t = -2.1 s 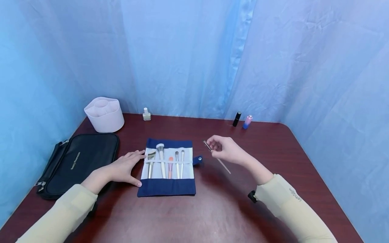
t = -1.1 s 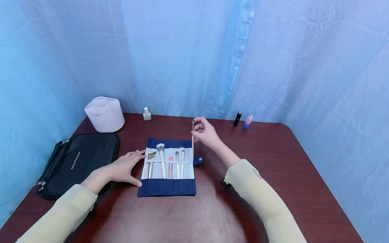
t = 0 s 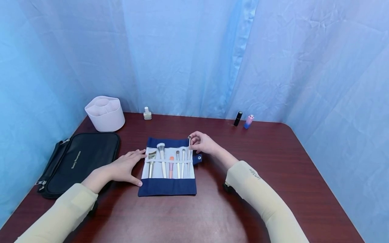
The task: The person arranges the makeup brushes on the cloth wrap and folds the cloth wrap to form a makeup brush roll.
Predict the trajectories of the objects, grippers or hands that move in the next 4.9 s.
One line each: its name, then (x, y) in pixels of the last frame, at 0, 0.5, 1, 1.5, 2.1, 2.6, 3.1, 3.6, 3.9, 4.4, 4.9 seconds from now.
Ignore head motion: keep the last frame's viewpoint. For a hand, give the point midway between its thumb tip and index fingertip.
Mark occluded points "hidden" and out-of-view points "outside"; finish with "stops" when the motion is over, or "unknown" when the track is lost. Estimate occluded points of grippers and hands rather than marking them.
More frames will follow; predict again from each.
thin makeup brush: (189, 155) (188, 163) (188, 166) (188, 166) (188, 166) (191, 164) (200, 159) (203, 156) stops
navy and white cloth brush wrap: (169, 167) (169, 167) (169, 167) (169, 167) (169, 167) (172, 168) (182, 169) (187, 169) stops
left hand: (150, 168) (150, 168) (150, 168) (150, 159) (153, 155) (153, 157) (155, 164) (157, 173) (157, 175) (164, 155) (169, 156)
right hand: (192, 143) (191, 153) (191, 153) (196, 154) (195, 176) (199, 175) (211, 169) (217, 163) (218, 161) (216, 163) (213, 171)

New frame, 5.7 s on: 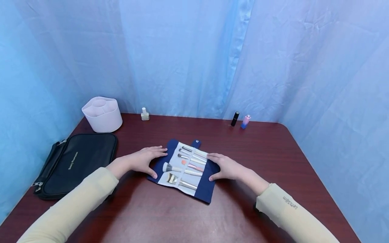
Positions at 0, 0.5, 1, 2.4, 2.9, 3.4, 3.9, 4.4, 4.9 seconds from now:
navy and white cloth brush wrap: (185, 169) (187, 169) (188, 167) (188, 163) (187, 160) (187, 160) (187, 160) (187, 156) (188, 151)
left hand: (167, 164) (166, 170) (167, 173) (164, 169) (163, 162) (168, 160) (169, 170) (167, 162) (168, 144)
right hand: (210, 166) (210, 162) (209, 158) (218, 170) (214, 161) (213, 164) (211, 170) (214, 163) (213, 148)

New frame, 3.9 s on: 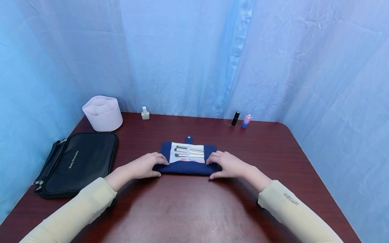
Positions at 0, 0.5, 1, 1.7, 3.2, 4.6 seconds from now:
navy and white cloth brush wrap: (188, 159) (188, 155) (189, 150) (188, 148) (190, 156) (189, 159)
left hand: (169, 170) (168, 162) (169, 144) (171, 140) (179, 156) (179, 156)
right hand: (211, 169) (214, 163) (214, 147) (211, 144) (198, 146) (191, 153)

